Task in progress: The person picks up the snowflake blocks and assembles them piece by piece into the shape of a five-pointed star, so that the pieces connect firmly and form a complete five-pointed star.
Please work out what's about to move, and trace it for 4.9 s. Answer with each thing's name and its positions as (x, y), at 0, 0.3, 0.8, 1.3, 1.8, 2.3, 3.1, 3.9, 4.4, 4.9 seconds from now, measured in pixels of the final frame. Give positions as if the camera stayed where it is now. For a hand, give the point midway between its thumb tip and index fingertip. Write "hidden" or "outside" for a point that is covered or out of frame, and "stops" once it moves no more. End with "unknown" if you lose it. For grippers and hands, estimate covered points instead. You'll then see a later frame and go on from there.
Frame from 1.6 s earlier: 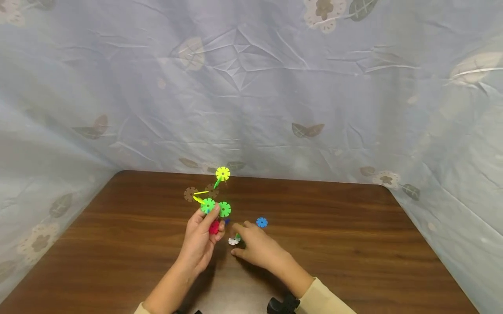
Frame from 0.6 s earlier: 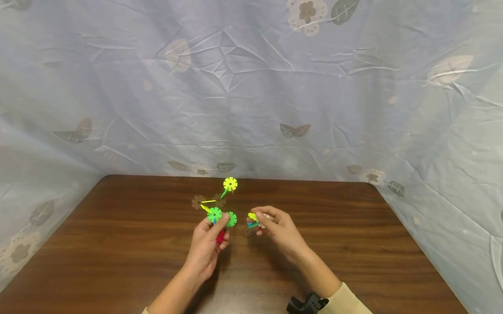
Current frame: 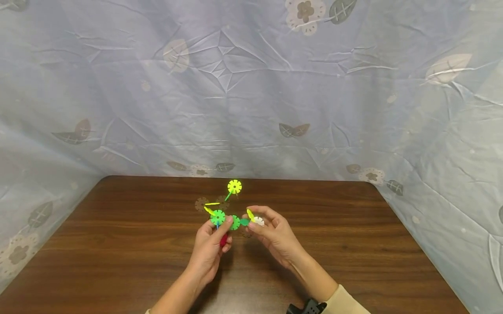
white, yellow and green snowflake block cluster: (253, 220) (252, 220) (252, 221) (251, 223) (250, 226) (251, 228) (250, 229) (249, 225) (246, 231) (242, 229)
left hand: (231, 217) (231, 218) (231, 218) (233, 220) (235, 222) (236, 225) (237, 225) (218, 216) (242, 224) (241, 223)
right hand: (248, 217) (247, 217) (246, 218) (246, 220) (245, 224) (246, 227) (245, 227) (245, 221) (239, 227) (237, 226)

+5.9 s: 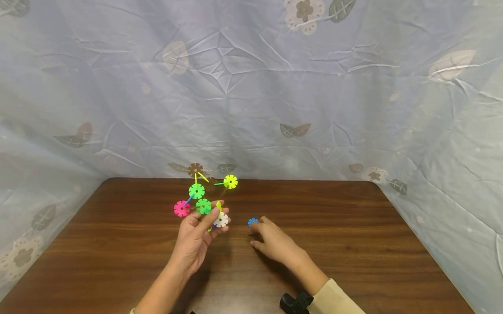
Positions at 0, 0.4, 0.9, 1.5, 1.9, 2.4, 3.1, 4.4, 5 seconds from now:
large multicolored snowflake block assembly: (200, 188) (209, 192) (222, 199) (233, 205) (232, 207) (229, 205) (198, 191) (212, 199) (219, 204)
white, yellow and green snowflake block cluster: (220, 215) (227, 220) (237, 229) (244, 238) (245, 240) (242, 237) (206, 218) (212, 231) (219, 237)
brown snowflake block: hidden (256, 246) (256, 213) (248, 218) (246, 220) (243, 218) (210, 200) (223, 215) (229, 221)
yellow, dark blue and brown snowflake block cluster: (212, 228) (212, 228) (212, 228) (212, 228) (212, 228) (212, 228) (212, 228) (249, 227) (255, 226)
left hand: (220, 206) (228, 211) (240, 221) (248, 230) (248, 230) (245, 230) (208, 206) (217, 215) (226, 219)
right hand: (249, 240) (254, 243) (255, 213) (248, 216) (246, 219) (244, 218) (223, 227) (243, 226) (250, 219)

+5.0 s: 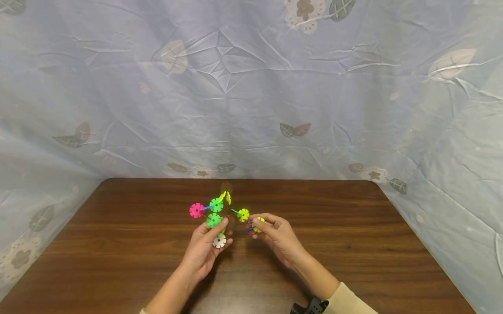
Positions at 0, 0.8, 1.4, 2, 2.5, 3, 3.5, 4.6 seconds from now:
large multicolored snowflake block assembly: (219, 204) (221, 206) (223, 205) (224, 206) (224, 206) (227, 204) stops
brown snowflake block: (229, 222) (234, 226) (235, 227) (236, 229) (235, 231) (233, 233) (237, 234) hidden
yellow, dark blue and brown snowflake block cluster: (255, 227) (252, 225) (252, 225) (251, 226) (249, 227) (249, 230) (253, 231) (244, 237)
left hand: (226, 220) (231, 222) (234, 223) (236, 223) (236, 223) (234, 223) (232, 223) (239, 224)
right hand: (250, 219) (249, 220) (249, 221) (248, 221) (248, 220) (257, 209) (254, 212) (250, 217)

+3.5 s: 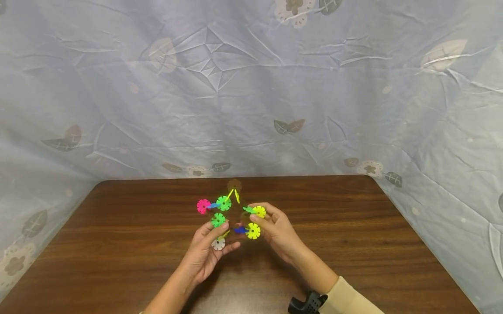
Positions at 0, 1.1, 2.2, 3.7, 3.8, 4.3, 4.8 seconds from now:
white, yellow and green snowflake block cluster: (219, 240) (215, 230) (206, 230) stops
brown snowflake block: (232, 234) hidden hidden (224, 225) (225, 225) stops
yellow, dark blue and brown snowflake block cluster: (248, 230) (239, 237) (233, 236) (237, 234) stops
light blue snowflake block: hidden hidden hidden (252, 208) (248, 211) (245, 214) (244, 218)
left hand: (227, 222) (233, 223) (234, 227) (238, 228) (241, 226) (244, 227) (244, 229)

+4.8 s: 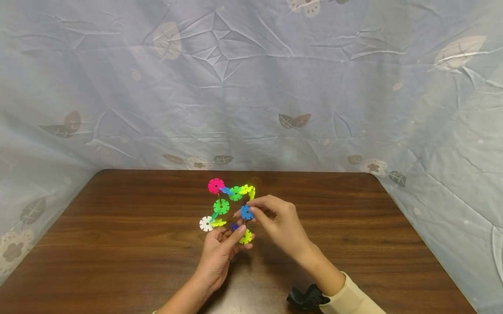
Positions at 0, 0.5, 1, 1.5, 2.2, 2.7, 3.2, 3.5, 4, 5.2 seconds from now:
white, yellow and green snowflake block cluster: (211, 222) (211, 222) (213, 221) (214, 220) (215, 218) (216, 215) (214, 212) (216, 213) (215, 209) (210, 211)
yellow, dark blue and brown snowflake block cluster: (242, 232) (242, 233) (243, 235) (244, 234) (243, 235) (242, 236) (240, 234) (240, 235) (238, 233) (232, 231)
left hand: (246, 224) (246, 225) (248, 226) (248, 223) (245, 228) (244, 228) (243, 224) (244, 225) (241, 222) (236, 221)

